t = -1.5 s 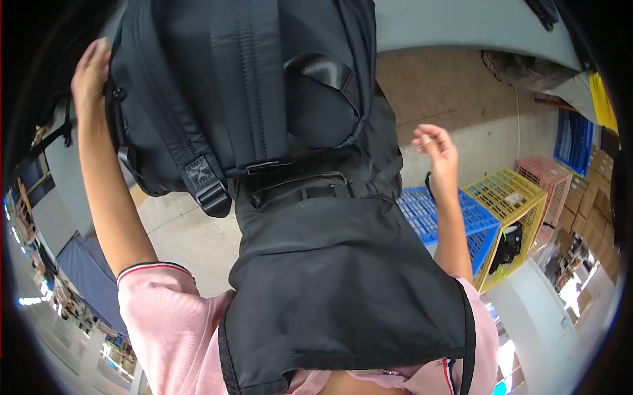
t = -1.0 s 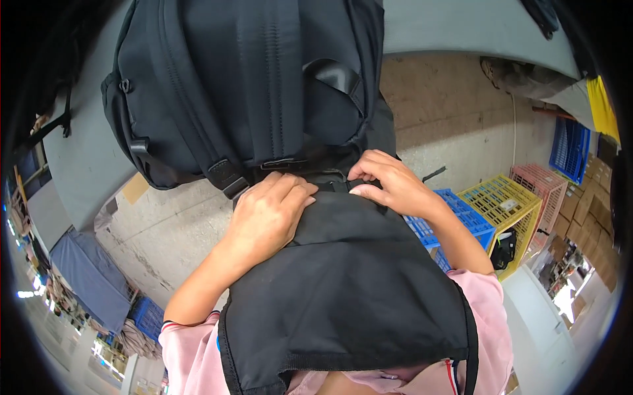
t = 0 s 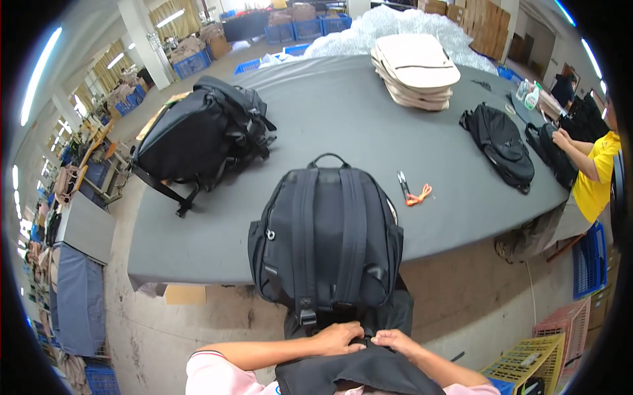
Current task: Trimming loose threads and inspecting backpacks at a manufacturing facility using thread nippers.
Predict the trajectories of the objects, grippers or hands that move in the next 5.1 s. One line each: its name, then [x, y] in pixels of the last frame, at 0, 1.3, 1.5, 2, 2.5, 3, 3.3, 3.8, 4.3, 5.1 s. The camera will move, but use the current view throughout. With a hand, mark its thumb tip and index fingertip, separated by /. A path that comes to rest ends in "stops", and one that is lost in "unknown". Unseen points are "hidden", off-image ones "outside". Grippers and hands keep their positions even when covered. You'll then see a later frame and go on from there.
dark navy backpack with top loop handle: [326, 237] [326, 237] [326, 237] [326, 237] [326, 237] [326, 237] [326, 237] [326, 237] [329, 236] [337, 246]
black mesh waist pouch: hidden [486, 320] [515, 286] [512, 225] [476, 205] [440, 176] [433, 180] [433, 169] stops
thread nippers with orange cord: [407, 190] [407, 190] [407, 190] [407, 190] [407, 190] [407, 190] [407, 190] [404, 189] [401, 179] [378, 162]
left hand: [364, 347]/[359, 337] [296, 341]/[308, 329] [401, 338]/[429, 304] [497, 269]/[489, 215] [481, 197]/[466, 186] [426, 173]/[438, 177] [422, 149]/[439, 163] [403, 175]/[399, 167] [354, 263]/[355, 234] [354, 280]/[358, 265]
right hand: [371, 340]/[379, 346] [592, 301]/[585, 305] unknown

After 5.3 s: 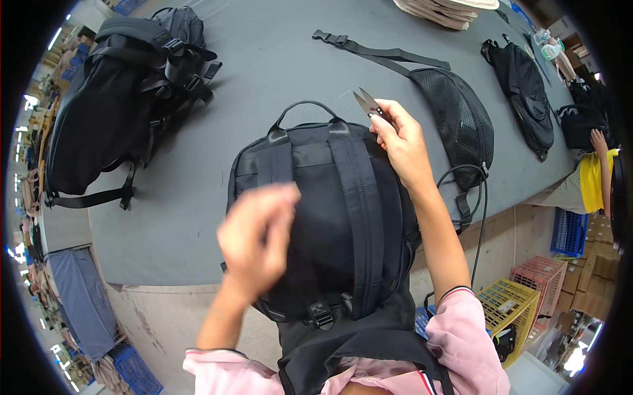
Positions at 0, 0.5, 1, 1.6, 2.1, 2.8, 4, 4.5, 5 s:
dark navy backpack with top loop handle: [324, 212] [321, 214] [320, 212] [315, 225] [313, 217] [313, 213] [319, 216] [316, 222] [316, 224]
thread nippers with orange cord: [376, 111] [347, 101] [327, 134] [327, 134] [364, 142] [369, 155] [374, 202] [376, 212] [374, 208]
left hand: [284, 205]/[291, 190] [273, 127]/[275, 121] [267, 143]/[254, 138] [278, 210]/[267, 193] [262, 193]/[255, 179] [233, 133]/[236, 127] [270, 171]/[277, 153] [308, 160]/[306, 150] [300, 138]/[299, 143]
right hand: [368, 119]/[368, 109] [322, 99]/[328, 104] [316, 140]/[311, 133] [311, 133]/[305, 125] [333, 144]/[338, 135] [343, 169]/[348, 137] [349, 207]/[346, 200] [348, 220]/[344, 214] [346, 213]/[346, 208]

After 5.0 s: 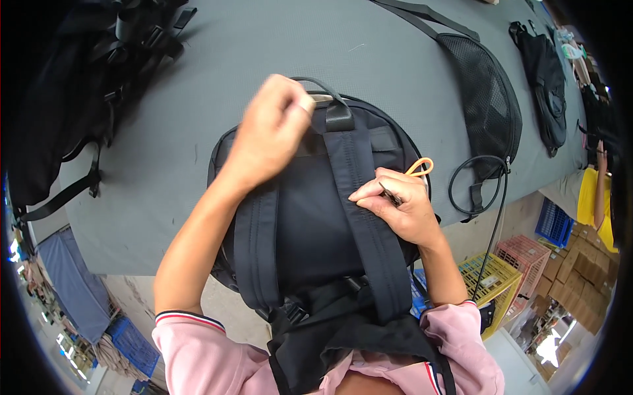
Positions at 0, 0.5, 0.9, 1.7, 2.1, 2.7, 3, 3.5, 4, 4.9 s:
dark navy backpack with top loop handle: [316, 202] [316, 201] [316, 209] [322, 230] [322, 233] [321, 231] [322, 229] [317, 225] [302, 213] [295, 208]
thread nippers with orange cord: [391, 196] [392, 215] [398, 150] [393, 210] [401, 182] [380, 166] [393, 159] [391, 151] [324, 162] [296, 246]
left hand: [305, 101]/[302, 107] [346, 165]/[328, 105] [350, 161]/[328, 105] [341, 189]/[353, 161] [358, 188]/[350, 152] [357, 185]/[348, 149] [357, 186]/[348, 148] [346, 173]/[336, 129] [264, 194]/[205, 149] [214, 132]/[225, 149]
right hand: [359, 202]/[358, 196] [363, 218]/[358, 213] [367, 160]/[376, 133] [372, 201]/[388, 181] [392, 194]/[403, 167] [390, 172]/[386, 157] [392, 169]/[390, 152] [393, 154]/[392, 144] [323, 163]/[291, 134] [302, 227]/[255, 229]

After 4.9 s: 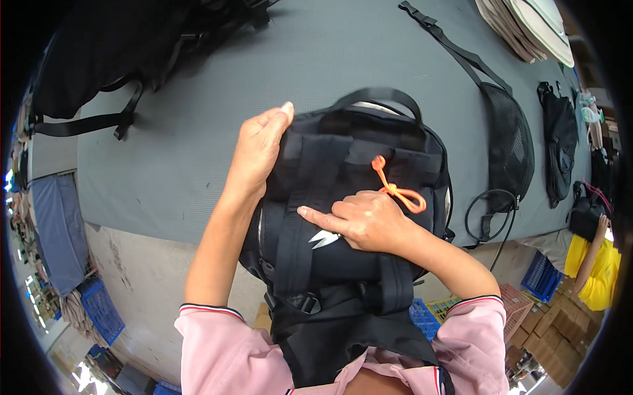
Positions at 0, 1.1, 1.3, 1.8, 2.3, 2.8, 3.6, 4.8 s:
dark navy backpack with top loop handle: [346, 197] [354, 204] [365, 207] [351, 198] [350, 203] [346, 213] [345, 245] [356, 247]
thread nippers with orange cord: [334, 235] [415, 255] [515, 189] [383, 144] [344, 110] [372, 119] [304, 220] [366, 253]
left hand: [290, 107]/[293, 126] [293, 203]/[269, 115] [298, 107]/[286, 64] [301, 104]/[291, 75] [305, 100]/[296, 71] [309, 94]/[297, 67] [266, 231]/[259, 199] [333, 282]/[329, 255]
right hand: [341, 219]/[301, 210] [395, 258]/[415, 234] [454, 188]/[478, 150] [401, 144]/[390, 119] [344, 112]/[350, 109] [350, 122]/[346, 116] [294, 227]/[284, 206] [364, 260]/[369, 247]

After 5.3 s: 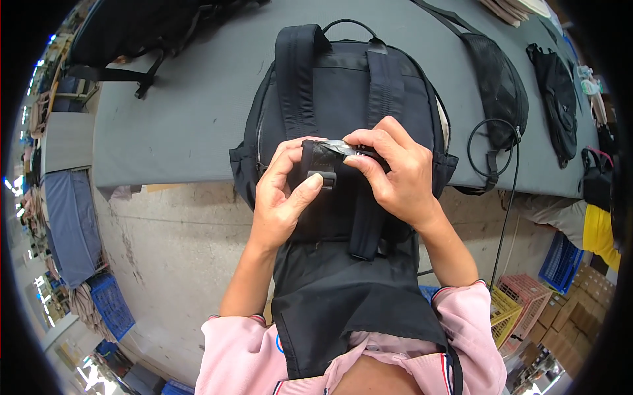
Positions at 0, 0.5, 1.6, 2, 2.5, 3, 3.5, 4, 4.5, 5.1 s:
dark navy backpack with top loop handle: [344, 133] [343, 134] [321, 145] [342, 135] [338, 133] [341, 134] [340, 143] [342, 147] [332, 84] [341, 94]
thread nippers with orange cord: [351, 150] [360, 152] [359, 158] [334, 129] [353, 166] [354, 166] [358, 223] [465, 200] [459, 111] [366, 198]
left hand: [322, 179]/[324, 152] [321, 181]/[323, 154] [319, 200]/[340, 195] [335, 199]/[323, 187] [331, 184]/[316, 162] [336, 187]/[318, 164] [339, 92]/[319, 83] [235, 165]/[223, 153] [240, 100]/[228, 97] [344, 196]/[336, 170]
right hand: [351, 156]/[356, 143] [353, 158]/[359, 144] [335, 173]/[332, 126] [318, 139]/[305, 141] [352, 173]/[355, 153] [350, 172]/[355, 153] [367, 215]/[352, 193] [452, 193]/[456, 184] [454, 107]/[459, 93] [359, 197]/[366, 186]

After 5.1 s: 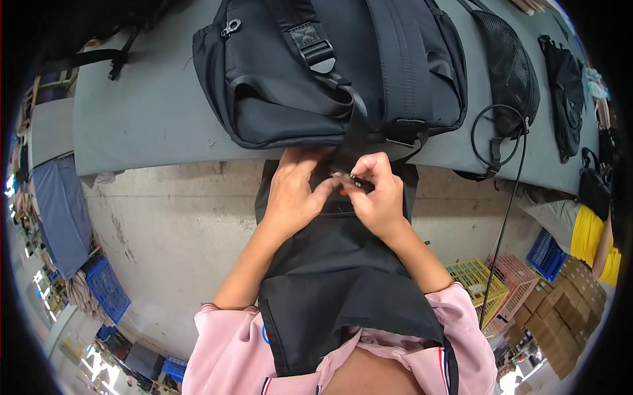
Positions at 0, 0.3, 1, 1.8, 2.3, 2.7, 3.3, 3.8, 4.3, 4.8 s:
dark navy backpack with top loop handle: [331, 64] [330, 76] [325, 82] [325, 82] [326, 77] [328, 80] [333, 90] [336, 91] [322, 52] [306, 42]
thread nippers with orange cord: [356, 183] [356, 156] [350, 215] [348, 208] [365, 192] [365, 189] [367, 219] [364, 217] [378, 205] [359, 201]
left hand: [331, 179]/[322, 150] [333, 218]/[338, 198] [333, 227]/[321, 170] [330, 222]/[308, 156] [327, 232]/[337, 204] [310, 174]/[316, 171] [337, 185]/[335, 172] [336, 186]/[331, 174] [331, 197]/[332, 179] [233, 109]/[236, 80]
right hand: [348, 181]/[357, 170] [345, 159]/[344, 146] [347, 221]/[352, 204] [347, 211]/[352, 198] [346, 206]/[335, 194] [343, 200]/[354, 175] [359, 224]/[370, 205] [362, 224]/[368, 206] [369, 208]/[375, 189] [322, 196]/[316, 182]

